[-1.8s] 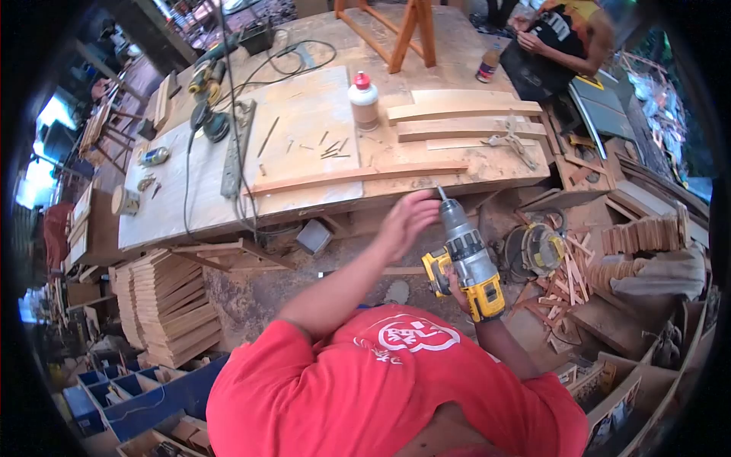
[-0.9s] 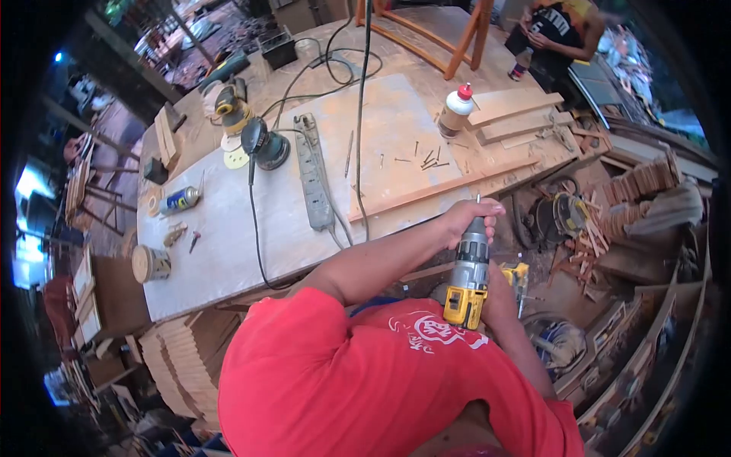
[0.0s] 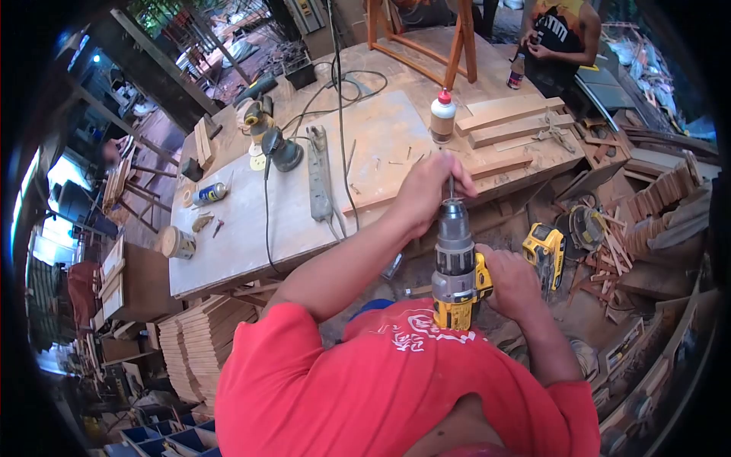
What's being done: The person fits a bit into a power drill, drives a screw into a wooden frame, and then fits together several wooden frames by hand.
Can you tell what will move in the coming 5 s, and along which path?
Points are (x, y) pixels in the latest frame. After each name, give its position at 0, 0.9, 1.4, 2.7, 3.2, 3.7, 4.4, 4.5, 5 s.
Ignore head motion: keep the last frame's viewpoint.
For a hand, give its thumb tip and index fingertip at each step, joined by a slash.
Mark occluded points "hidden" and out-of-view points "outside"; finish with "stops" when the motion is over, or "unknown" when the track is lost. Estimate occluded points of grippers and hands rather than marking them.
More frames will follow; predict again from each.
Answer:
yellow and grey cordless drill: (456, 272) (447, 259) (422, 247) (430, 276) (423, 275) (425, 262) (423, 252) (423, 251) (410, 249)
short metal driver bit: (451, 189) (367, 146) stops
long dark drill bit: (351, 158) (353, 137) (355, 123) (397, 125) (386, 125) (394, 121) (405, 140) (407, 139) (434, 132)
left hand: (450, 151)/(463, 167) (348, 144)/(347, 139) (355, 123)/(362, 122) (400, 145)/(415, 158) (386, 153)/(402, 168) (393, 146)/(408, 162) (426, 213)/(435, 188) (426, 211)/(435, 189) (436, 218)/(451, 198)
right hand: (492, 284)/(483, 245) (463, 286)/(473, 245) (453, 271)/(445, 224) (466, 282)/(457, 247) (459, 279)/(447, 244) (465, 268)/(451, 233) (457, 261)/(449, 223) (456, 261)/(447, 225) (498, 226)/(505, 174)

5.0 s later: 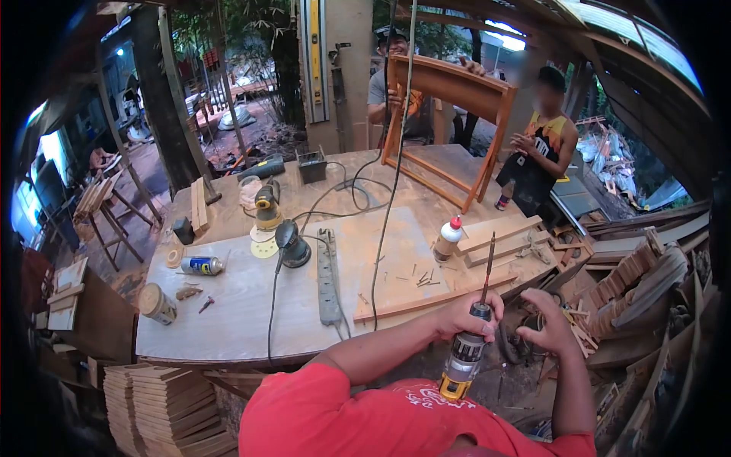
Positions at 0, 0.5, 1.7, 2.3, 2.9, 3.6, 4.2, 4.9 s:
yellow and grey cordless drill: (465, 356) (467, 356) (469, 357) (474, 357) (477, 358) (485, 361) (486, 363) (473, 364)
long dark drill bit: (489, 267) (493, 268) (490, 258) (499, 268) (494, 268) (510, 272) (514, 267) (497, 266)
left hand: (490, 332)/(496, 317) (491, 334)/(499, 319) (486, 281)/(491, 296) (499, 338)/(503, 304) (504, 312)/(505, 312) (503, 295)/(518, 322) (507, 291)/(520, 321) (494, 289)/(506, 319)
right hand: (520, 333)/(527, 296) (500, 342)/(502, 313) (476, 356)/(481, 333) (477, 353)/(483, 336) (477, 352)/(484, 334) (482, 357)/(496, 345) stops

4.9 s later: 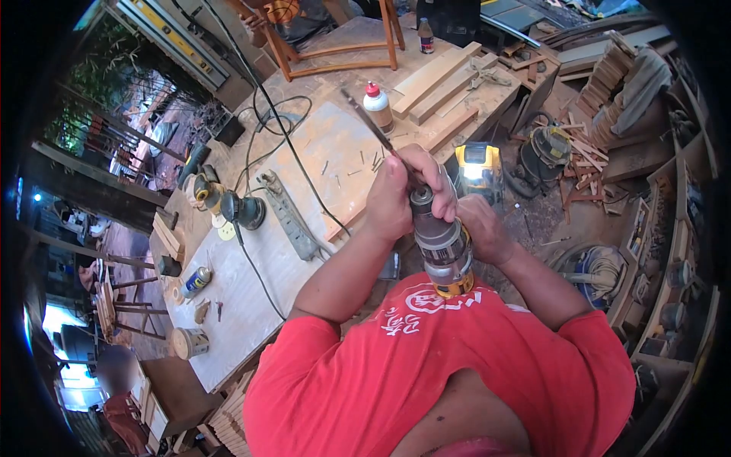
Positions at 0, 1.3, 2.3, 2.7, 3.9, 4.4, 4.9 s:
yellow and grey cordless drill: (442, 246) (441, 240) (442, 241) (444, 242) (443, 224) (470, 231) (541, 255)
long dark drill bit: (371, 125) (379, 125) (386, 116) (389, 127) (406, 130) (454, 144) (524, 186)
long curved wooden slat: (363, 207) (363, 207) (363, 207) (363, 207) (363, 207) (363, 207) (405, 148)
left hand: (383, 156)/(431, 184) (397, 158)/(435, 173) (402, 147)/(426, 181) (416, 159)/(428, 182) (433, 157)/(431, 160) (466, 172)/(465, 172) (419, 166)/(407, 155)
right hand: (456, 230)/(451, 209) (463, 226)/(455, 204) (460, 226)/(457, 206) (458, 226)/(455, 207) (446, 236)/(443, 207) (486, 222)/(467, 230) (521, 272)/(525, 266)

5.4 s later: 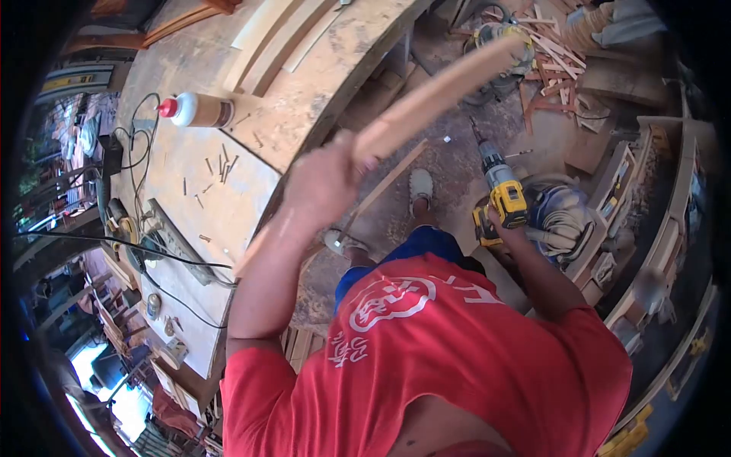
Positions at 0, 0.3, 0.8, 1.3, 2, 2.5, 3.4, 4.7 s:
yellow and grey cordless drill: (503, 189) (526, 190) (522, 192) (520, 190) (521, 173) (521, 173) (524, 175) (499, 147)
long dark drill bit: (474, 127) (493, 136) (467, 150) (461, 151) (466, 149) (471, 150) (474, 151) (449, 140)
long curved wooden slat: (365, 149) (392, 206) (391, 217) (391, 216) (396, 201) (396, 197) (396, 197) (382, 190)
left hand: (374, 159)/(348, 153) (402, 219)/(381, 209) (395, 229)/(384, 223) (393, 227)/(384, 221) (402, 214)/(395, 204) (408, 207)/(400, 202) (410, 207)/(402, 202) (394, 201)/(390, 193)
right hand: (488, 210)/(490, 203) (513, 215)/(514, 208) (516, 222)/(510, 205) (516, 217)/(507, 197) (518, 197)/(520, 196) (516, 196)/(515, 197) (517, 201)/(518, 201) (500, 170)/(502, 163)

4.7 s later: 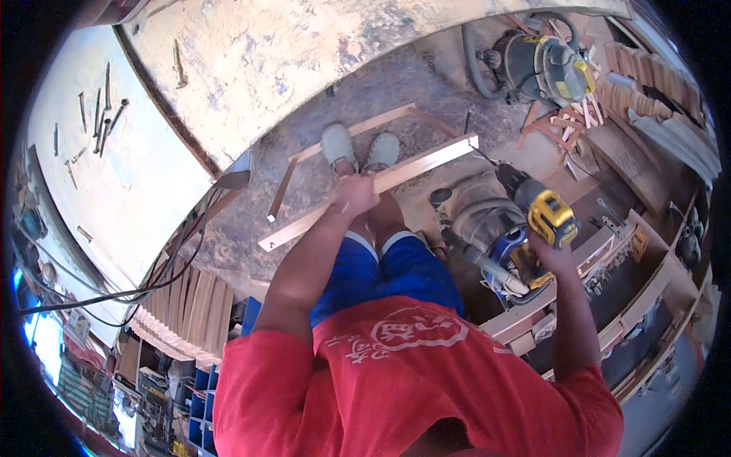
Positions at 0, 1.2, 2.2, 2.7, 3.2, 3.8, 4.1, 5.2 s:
yellow and grey cordless drill: (539, 206) (529, 175) (529, 168) (526, 165) (523, 160) (523, 160) (521, 161) (527, 168)
long dark drill bit: (483, 155) (479, 150) (479, 146) (477, 144) (471, 142) (471, 141) (464, 140) (463, 137)
long curved wooden slat: (370, 187) (361, 174) stops
left hand: (373, 196)/(369, 180) (361, 184)/(357, 170) (361, 181)/(359, 169) (360, 180)/(359, 164) (361, 183)/(357, 169) (359, 183)/(354, 170) (360, 187)/(352, 170) (359, 181)/(357, 165)
right hand: (529, 233)/(532, 222) (530, 216)/(530, 202) (531, 212)/(531, 195) (530, 207)/(529, 189) (527, 201)/(527, 183) (527, 201)/(526, 182) (527, 203)/(525, 183) (533, 205)/(528, 179)

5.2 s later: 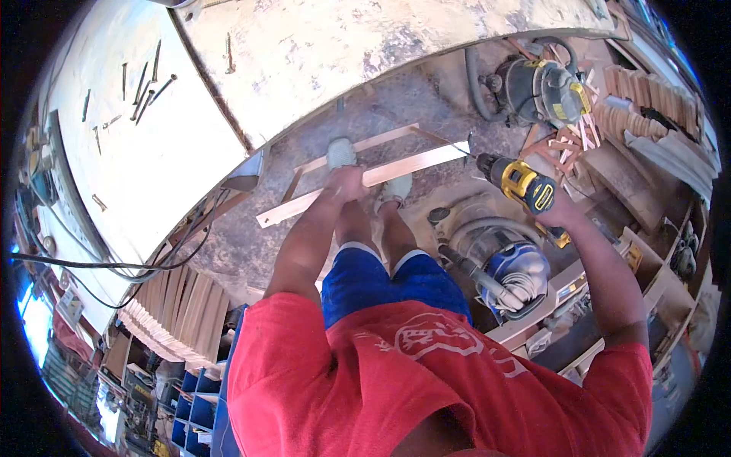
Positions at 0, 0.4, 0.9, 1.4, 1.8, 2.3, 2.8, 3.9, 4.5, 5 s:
yellow and grey cordless drill: (521, 183) (512, 206) (584, 184) (668, 209) (663, 58) outside outside hidden hidden hidden
long dark drill bit: (461, 150) (468, 165) (497, 139) hidden hidden hidden hidden hidden hidden hidden
long curved wooden slat: (363, 179) (362, 179) (361, 182) (367, 185) (373, 188) (365, 192) (375, 186) (389, 186) (391, 197) (387, 182)
left hand: (364, 189)/(362, 175) (361, 187)/(360, 175) (366, 192)/(364, 177) (371, 192)/(368, 178) (378, 199)/(372, 186) (372, 200)/(367, 189) (376, 196)/(369, 183) (377, 205)/(366, 191) (387, 214)/(374, 200) (375, 195)/(367, 180)
right hand: (525, 212)/(520, 189) (537, 220)/(527, 197) (579, 232)/(580, 201) (645, 262)/(643, 212) unknown

